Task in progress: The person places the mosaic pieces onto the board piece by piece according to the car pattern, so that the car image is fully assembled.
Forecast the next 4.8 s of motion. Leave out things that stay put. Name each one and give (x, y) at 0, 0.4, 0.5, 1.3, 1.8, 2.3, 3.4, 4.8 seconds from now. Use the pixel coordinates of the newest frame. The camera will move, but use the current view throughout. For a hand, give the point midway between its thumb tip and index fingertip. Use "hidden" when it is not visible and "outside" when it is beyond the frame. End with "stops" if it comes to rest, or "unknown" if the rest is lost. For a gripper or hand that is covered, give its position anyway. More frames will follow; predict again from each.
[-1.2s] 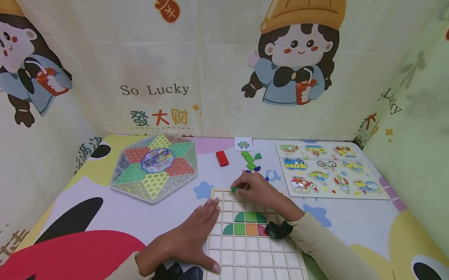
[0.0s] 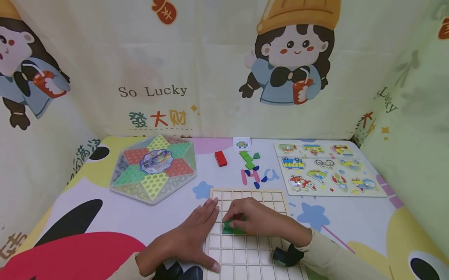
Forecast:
dark green quarter-circle tile: (227, 226) (226, 240) stops
right hand: (225, 228) (223, 241) (223, 243) (219, 248) (220, 247) (226, 236) (250, 171) (248, 166)

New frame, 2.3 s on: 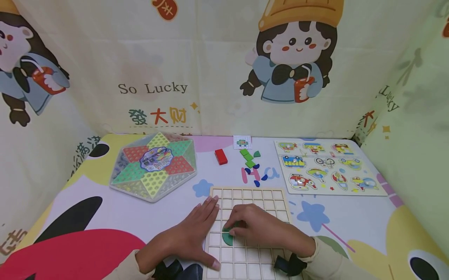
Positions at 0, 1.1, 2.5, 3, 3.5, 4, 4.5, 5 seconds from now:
light green square tile: (250, 163) (250, 163) (249, 164) (250, 165) (252, 164) (255, 165) (251, 176) (250, 179)
right hand: (227, 235) (250, 170) (249, 165) (249, 166) (250, 166) (252, 164) (250, 176) (249, 178)

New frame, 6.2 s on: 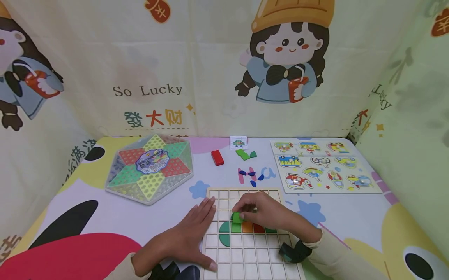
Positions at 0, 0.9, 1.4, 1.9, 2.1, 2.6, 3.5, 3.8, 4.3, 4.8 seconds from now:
light green square tile: (238, 218) (236, 239) stops
right hand: (236, 218) (233, 240) (234, 241) (234, 235) (235, 221) (240, 188) (248, 154) (247, 153) (245, 155) (242, 160)

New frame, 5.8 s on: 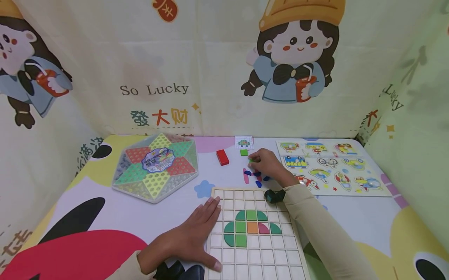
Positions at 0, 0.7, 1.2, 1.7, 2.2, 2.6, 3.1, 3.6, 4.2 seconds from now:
light green square tile: (251, 160) (251, 162) (252, 166) (252, 176) (250, 186) (251, 200) (252, 215) (253, 233) (253, 241)
right hand: (249, 163) (249, 163) (251, 165) (251, 174) (249, 185) (250, 199) (250, 216) (251, 236) (248, 245)

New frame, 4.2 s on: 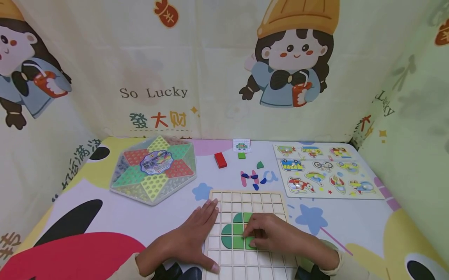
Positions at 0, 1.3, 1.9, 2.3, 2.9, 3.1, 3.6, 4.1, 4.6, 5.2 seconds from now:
light green square tile: (241, 156) (241, 156) (241, 156) (242, 155) (240, 156) (241, 157) (240, 159) (241, 165) (245, 173) (252, 176)
right hand: (246, 246) (248, 170) (245, 158) (244, 155) (241, 157) (241, 158) (241, 161) (241, 165) (243, 175) (251, 177)

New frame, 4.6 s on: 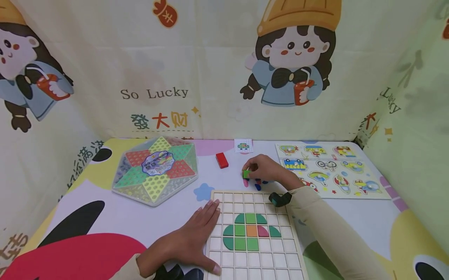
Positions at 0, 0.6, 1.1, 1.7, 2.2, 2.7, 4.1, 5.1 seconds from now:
light green square tile: (246, 173) (253, 176) (259, 186) (260, 203) (264, 218) (266, 234) (265, 244) (265, 244)
right hand: (245, 175) (252, 178) (259, 187) (259, 205) (263, 220) (263, 237) (265, 214) (263, 175)

